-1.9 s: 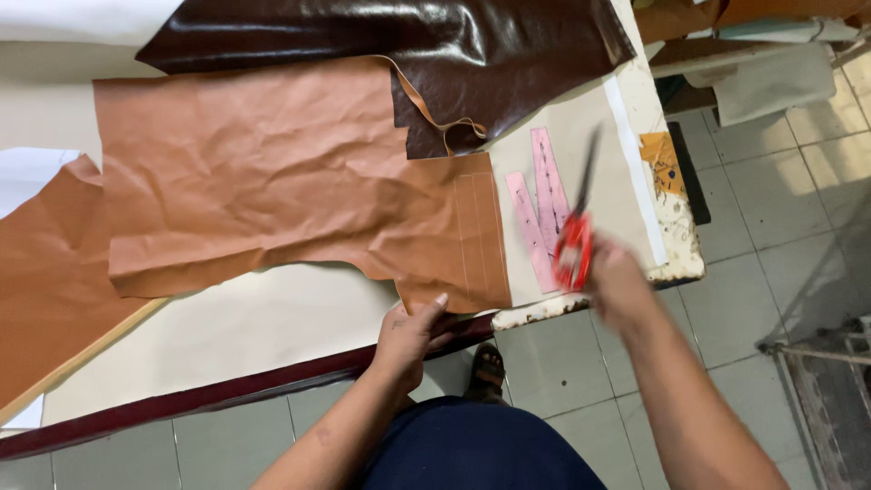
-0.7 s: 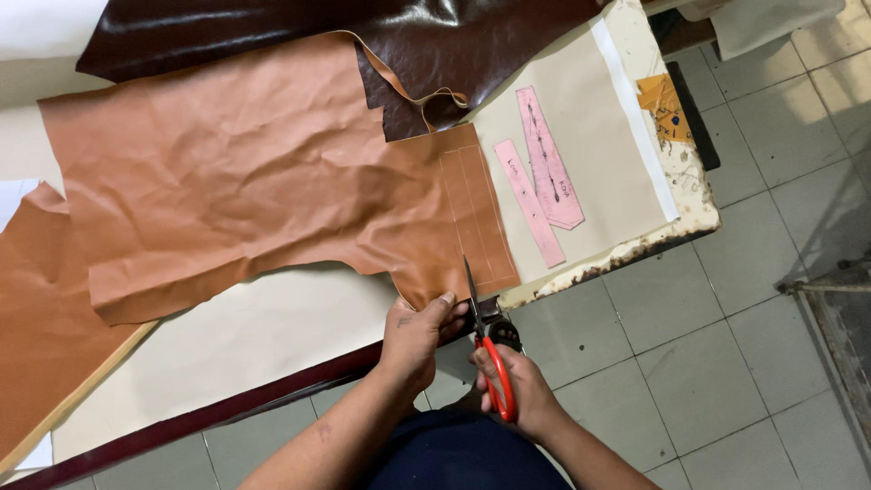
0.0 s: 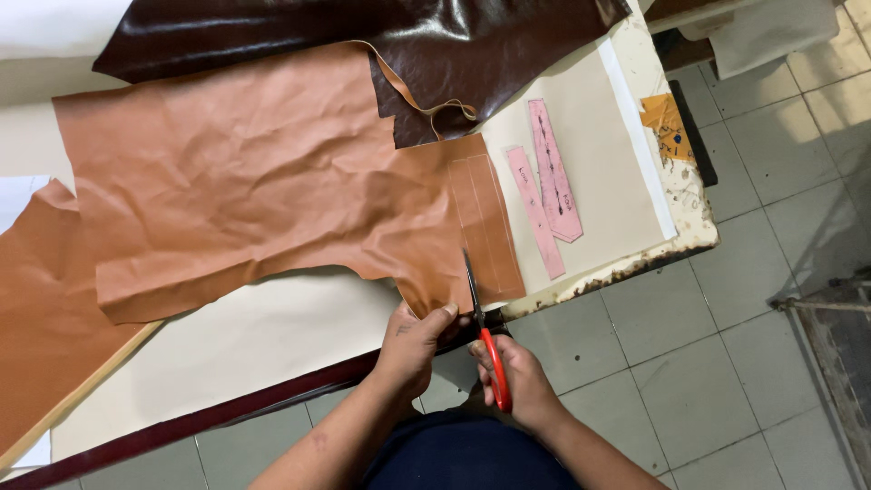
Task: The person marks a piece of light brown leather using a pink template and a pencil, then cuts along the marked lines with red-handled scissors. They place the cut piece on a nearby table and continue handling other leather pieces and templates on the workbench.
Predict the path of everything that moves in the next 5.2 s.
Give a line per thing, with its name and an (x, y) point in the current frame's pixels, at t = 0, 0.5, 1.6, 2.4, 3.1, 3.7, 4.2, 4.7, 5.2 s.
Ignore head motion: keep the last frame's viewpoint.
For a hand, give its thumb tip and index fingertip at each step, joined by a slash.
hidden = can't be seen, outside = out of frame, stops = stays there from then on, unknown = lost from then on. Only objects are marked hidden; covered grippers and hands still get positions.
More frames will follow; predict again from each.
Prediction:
red-handled scissors: (483, 331) (485, 309) (480, 252) (477, 226) (475, 199) (488, 194) (562, 204) (564, 176) (472, 196)
large light brown leather sheet: (272, 184) (277, 185) (284, 189) (280, 190) (283, 185) (283, 183) (288, 170) (270, 161) (270, 161)
small marked leather strip: hidden hidden (455, 204) (455, 204) (455, 204) (455, 204) (466, 190) (514, 386) outside
left hand: (455, 305)/(455, 298) (451, 308)/(450, 293) (451, 328)/(462, 316) (440, 318)/(447, 301) (445, 314)/(451, 288) (447, 309)/(448, 285) (460, 226)/(470, 206) (477, 280)/(471, 253) (40, 288)/outside
right hand: (480, 347)/(474, 360) (481, 321)/(477, 338) (475, 264)/(466, 280) (477, 238)/(470, 261) (477, 218)/(481, 234) (492, 217)/(497, 229) (561, 224)/(555, 229) (568, 201)/(557, 197) (482, 219)/(477, 210)

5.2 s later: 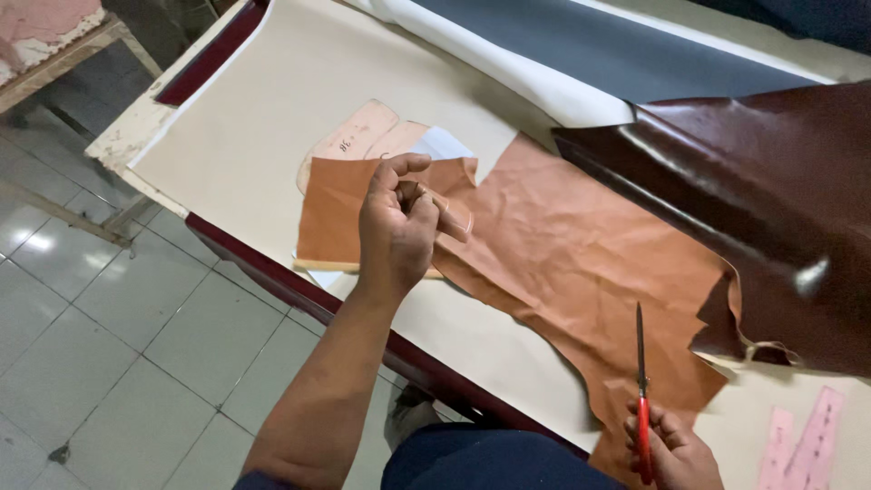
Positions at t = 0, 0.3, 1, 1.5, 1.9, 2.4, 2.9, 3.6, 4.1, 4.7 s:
red-handled scissors: (642, 397) (614, 347) (602, 327) (571, 298) (509, 239) (548, 247) hidden hidden hidden hidden
small marked leather strip: (446, 215) (372, 180) (326, 184) (88, 167) (36, 270) outside outside outside outside outside
brown leather piece with yellow edge: (347, 211) (347, 211) (392, 215) (30, 138) (27, 305) (43, 324) (7, 273) outside (18, 50) outside
left hand: (424, 206)/(427, 172) (367, 241)/(358, 222) (354, 248)/(352, 242) (93, 241)/(67, 215) (74, 344)/(44, 321) (90, 344)/(79, 329) (41, 303)/(52, 293) outside outside outside
right hand: (639, 423)/(634, 411) (619, 390)/(633, 373) (603, 355)/(634, 346) (591, 341)/(618, 327) (550, 277)/(568, 258) (591, 263)/(604, 251) (386, 209)/(390, 202) (290, 147)/(299, 137) (300, 185)/(311, 164) (317, 209)/(338, 200)

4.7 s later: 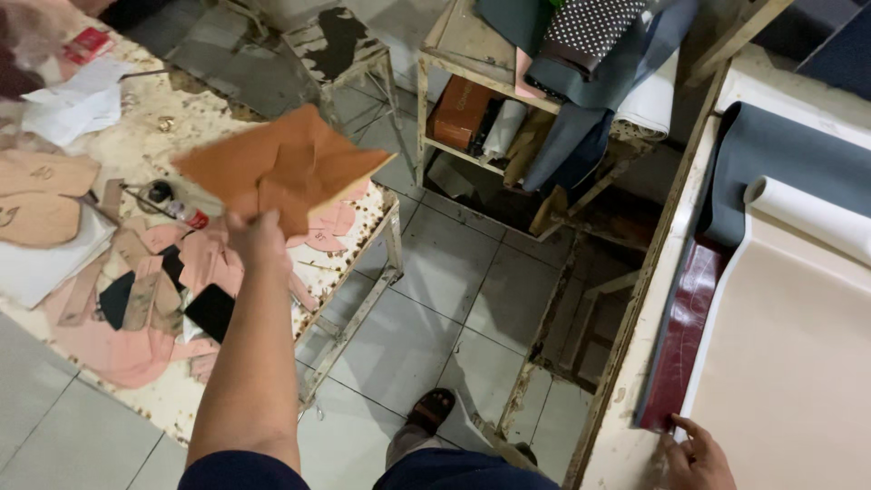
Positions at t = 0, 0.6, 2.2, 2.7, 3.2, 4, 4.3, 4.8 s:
brown leather piece with yellow edge: (272, 163) (287, 206) stops
left hand: (275, 191)/(237, 171) (356, 271)/(325, 251) unknown
right hand: (659, 428)/(670, 406) (628, 474)/(640, 459) outside outside (838, 474)/(858, 473) (855, 439)/outside (866, 449)/outside (868, 453)/outside

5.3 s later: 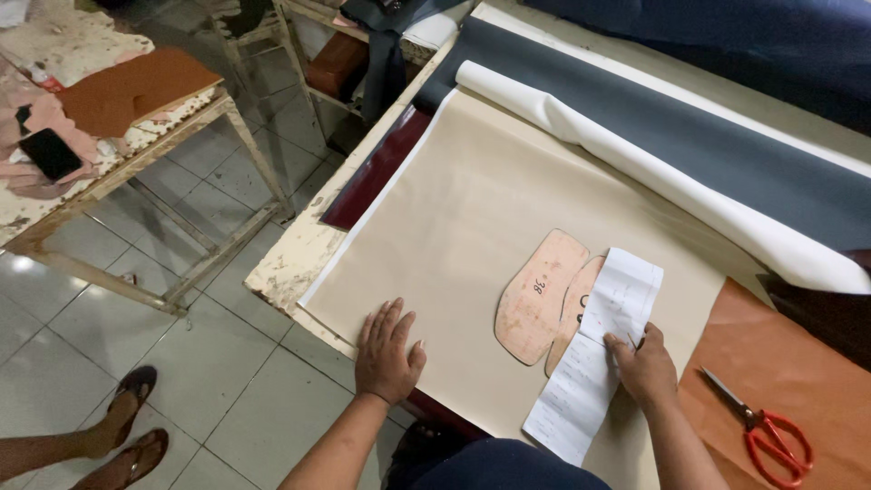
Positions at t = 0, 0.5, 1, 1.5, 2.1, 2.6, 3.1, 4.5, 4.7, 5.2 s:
open white notepad: (595, 354) (592, 356) (593, 355) (594, 358) (557, 333) (556, 332) (556, 334) (549, 326) (533, 306) (533, 306)
pair of size 38 sole templates: (548, 301) (548, 301) (551, 301) (495, 287) (467, 292) (466, 293) (467, 292) (413, 236) stops
small gold marking pen: (640, 342) (634, 346) (633, 345) (636, 343) (598, 340) (598, 338) (599, 337) hidden (588, 312) (648, 330)
left hand: (420, 342)/(410, 311) (436, 334)/(428, 312) (502, 314)/(496, 309) (444, 316)/(450, 312) (412, 315)/(416, 311) (411, 315)/(415, 312) (409, 312)/(414, 308) (459, 344)/(456, 328) stops
right hand: (608, 336)/(646, 325) (605, 338)/(641, 325) (602, 339)/(640, 326) (611, 337)/(627, 327) (575, 337)/(600, 324) (572, 340)/(596, 325) (575, 337)/(596, 325) (568, 315)/(572, 323) (575, 306)/(574, 295) (663, 342)/(684, 332)

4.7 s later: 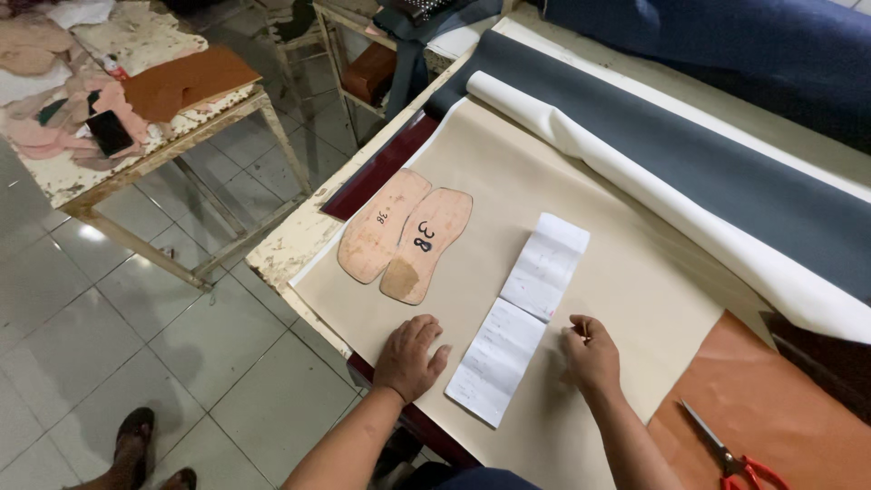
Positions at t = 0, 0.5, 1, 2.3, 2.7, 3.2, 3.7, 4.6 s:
small gold marking pen: (584, 333) (647, 361) (715, 390) stops
right hand: (570, 326)/(572, 315) (662, 375)/(688, 369) (688, 383)/(708, 403) (685, 382)/(706, 407) (686, 385)/(711, 404) (687, 382)/(709, 395) (685, 382)/(709, 399) (687, 385)/(713, 406)

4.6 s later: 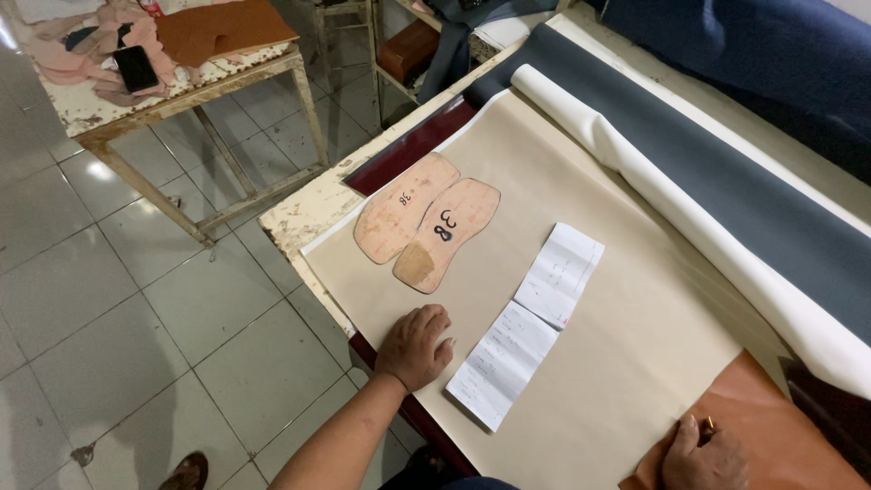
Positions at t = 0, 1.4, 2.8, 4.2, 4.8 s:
small gold marking pen: (709, 426) (707, 427) (661, 405) (637, 389) hidden
left hand: (450, 342)/(445, 324) (449, 341)/(444, 325) (444, 343)/(441, 323) (471, 397)/(474, 366) (548, 484)/(545, 439)
right hand: (681, 417)/(702, 443) (682, 415)/(703, 430) (647, 408)/(663, 398) (625, 394)/(638, 379) (625, 467)/(634, 461)

